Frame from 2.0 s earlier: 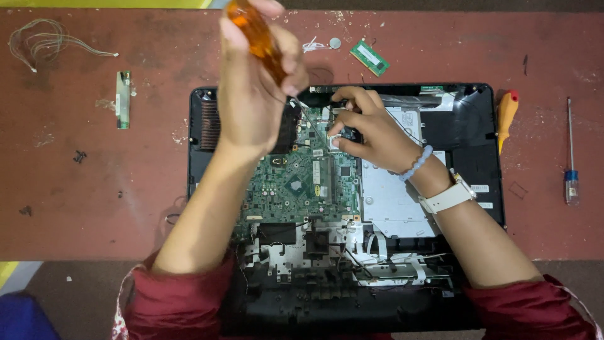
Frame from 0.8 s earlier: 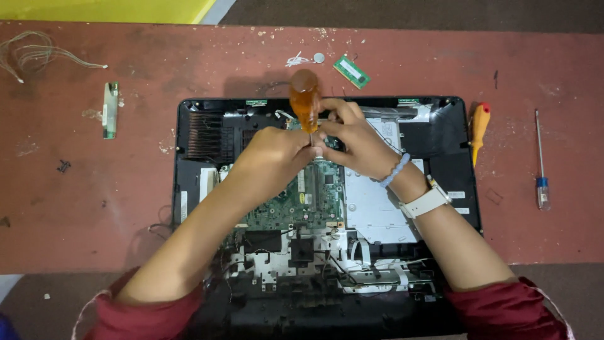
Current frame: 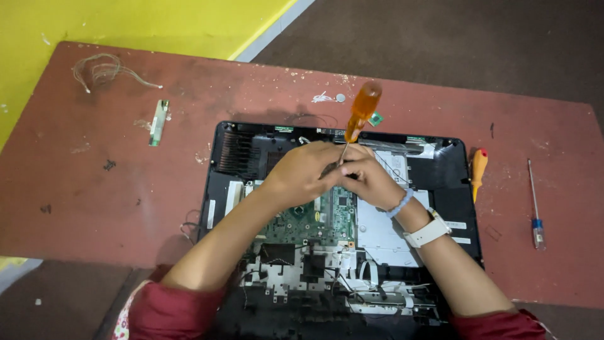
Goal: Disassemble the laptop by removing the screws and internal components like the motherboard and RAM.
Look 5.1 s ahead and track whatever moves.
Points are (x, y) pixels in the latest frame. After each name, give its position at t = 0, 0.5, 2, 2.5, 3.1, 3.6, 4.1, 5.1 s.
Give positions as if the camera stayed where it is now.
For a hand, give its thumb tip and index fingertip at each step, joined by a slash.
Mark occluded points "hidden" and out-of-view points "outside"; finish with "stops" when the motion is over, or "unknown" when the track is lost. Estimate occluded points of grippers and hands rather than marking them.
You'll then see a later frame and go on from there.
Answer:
large screwdriver with translucent orange handle: (355, 127) (363, 126) (282, 91) (145, 50) outside outside (94, 287) (159, 272)
small square wireless card: (330, 167) (330, 167) (330, 167) (330, 167) (330, 167) (330, 167) (330, 167) (399, 106)
left hand: (350, 169)/(341, 166) (347, 170)/(340, 164) (324, 136)/(320, 143) (217, 104)/(221, 111) outside (18, 335)/(26, 338) (177, 295)/(186, 298) (231, 277)/(234, 289)
right hand: (328, 179)/(334, 179) (333, 177)/(336, 177) (329, 175)/(330, 165) (340, 155)/(337, 164) (158, 172)/(175, 166) (149, 159)/(182, 143) (343, 186)/(342, 163) (403, 113)/(399, 100)

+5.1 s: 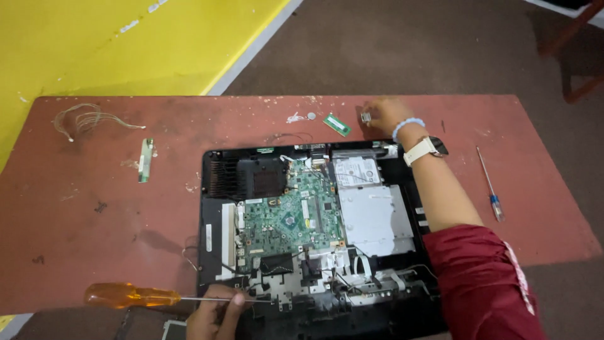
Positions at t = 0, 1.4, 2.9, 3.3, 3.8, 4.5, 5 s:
large screwdriver with translucent orange handle: (173, 298) (186, 283) outside outside (368, 115) (381, 117) (384, 114)
small square wireless card: (365, 117) (354, 111) stops
left hand: (242, 291)/(246, 303) (245, 289)/(245, 299) (211, 337)/(217, 333) outside (394, 153)/(379, 154) (390, 142)/(382, 140) (391, 143)/(381, 149)
right hand: (370, 123)/(365, 112) (306, 148)/(300, 138) (407, 163)/(405, 132) (373, 142)/(363, 130) (387, 147)/(377, 134) stops

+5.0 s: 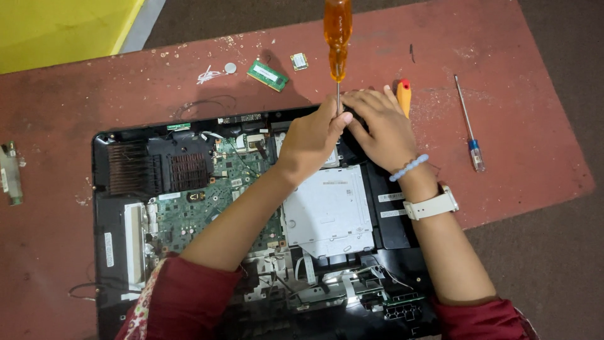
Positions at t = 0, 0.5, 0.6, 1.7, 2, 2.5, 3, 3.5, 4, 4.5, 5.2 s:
large screwdriver with translucent orange handle: (338, 71) (333, 68) (335, 71) (362, 88) (381, 92) (373, 74) (355, 83) (347, 87) (356, 82) (366, 73) (422, 54)
left hand: (346, 114)/(337, 121) (344, 112)/(334, 119) (345, 114)/(335, 122) (355, 126)/(342, 135) (364, 126)/(348, 132) (348, 129)/(341, 135) (349, 135)/(336, 138) (352, 132)/(337, 139) (349, 135)/(338, 136) (345, 132)/(340, 134) (345, 141)/(352, 126)
right hand: (345, 121)/(340, 100) (345, 121)/(339, 99) (344, 120)/(339, 99) (449, 6)/outside (343, 112)/(352, 102) (348, 104)/(355, 93) (334, 106)/(339, 103) (336, 120)/(343, 101) (338, 113)/(341, 104) (339, 109)/(340, 102) (381, 91)/(381, 87)

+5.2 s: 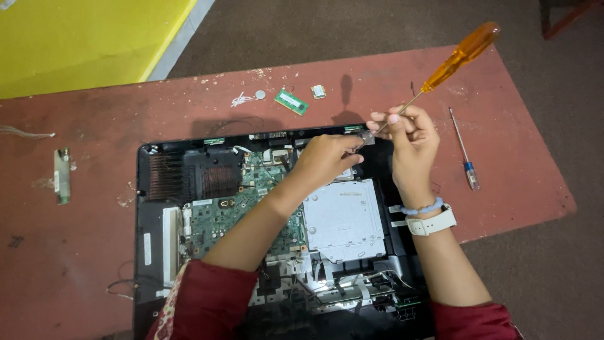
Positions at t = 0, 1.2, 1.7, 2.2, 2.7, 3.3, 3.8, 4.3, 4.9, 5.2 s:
large screwdriver with translucent orange handle: (429, 86) hidden (424, 76) (400, 83) (406, 102) (421, 125) (420, 126) (420, 127) (417, 113) (405, 113)
left hand: (360, 156)/(366, 143) (34, 284)/(38, 281) outside (361, 139)/(362, 139) (359, 155)/(366, 154) (359, 152)/(364, 151) (356, 149)/(364, 151) (356, 150)/(363, 153) (420, 114)/(414, 49) (426, 102)/(410, 88)

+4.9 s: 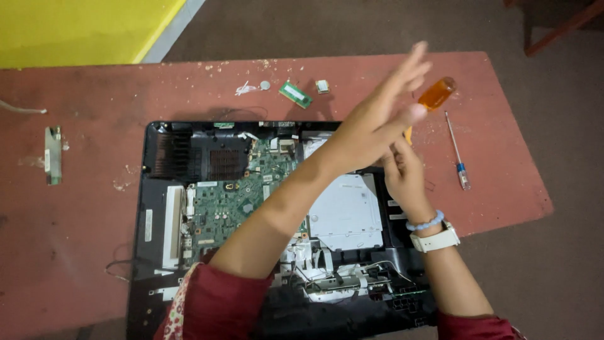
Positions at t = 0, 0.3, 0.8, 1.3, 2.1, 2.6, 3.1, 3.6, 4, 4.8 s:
large screwdriver with translucent orange handle: (415, 113) (404, 112) (395, 116) (396, 123) (407, 128) (406, 132) (402, 128) (408, 126) (444, 118) (453, 110)
left hand: (423, 107)/(421, 47) (427, 100)/(414, 84) (395, 139)/(389, 130) (382, 143)/(382, 137) (387, 144)/(388, 141) (392, 145)/(391, 142) (394, 143)/(385, 142) (357, 130)/(358, 126) (356, 164)/(359, 158) (361, 149)/(362, 147)
right hand: (384, 147)/(379, 146) (375, 148)/(374, 147) (380, 146)/(369, 148) (377, 147)/(369, 156) (371, 156)/(375, 155) (374, 156)/(370, 160) (377, 156)/(372, 162) (378, 151)/(370, 150) (402, 142)/(393, 142) (410, 135)/(403, 136)

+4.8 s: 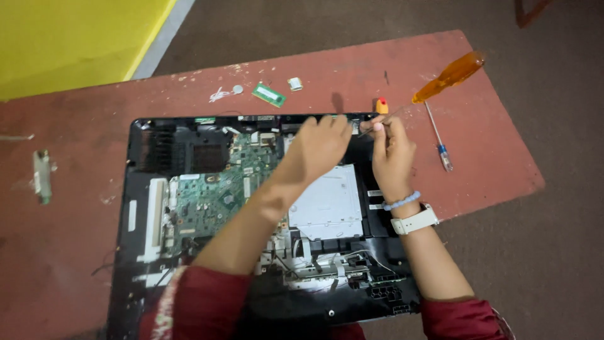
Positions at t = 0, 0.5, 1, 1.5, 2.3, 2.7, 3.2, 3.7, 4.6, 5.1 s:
large screwdriver with translucent orange handle: (420, 96) hidden hidden hidden (399, 83) (393, 82) (409, 84) (408, 81) (409, 84) (392, 96)
silver hard drive: (311, 151) (311, 151) (311, 151) (311, 151) (310, 142) (310, 139) (307, 139) (311, 136) (311, 126) (76, 66)
left hand: (337, 139)/(338, 138) (203, 119)/(199, 118) (78, 184)/(75, 180) (63, 111)/(68, 107) (330, 153)/(331, 132) (320, 160)/(329, 129) (322, 155)/(331, 129) (325, 158)/(329, 127) (336, 148)/(330, 121) (124, 44)/(64, 12)

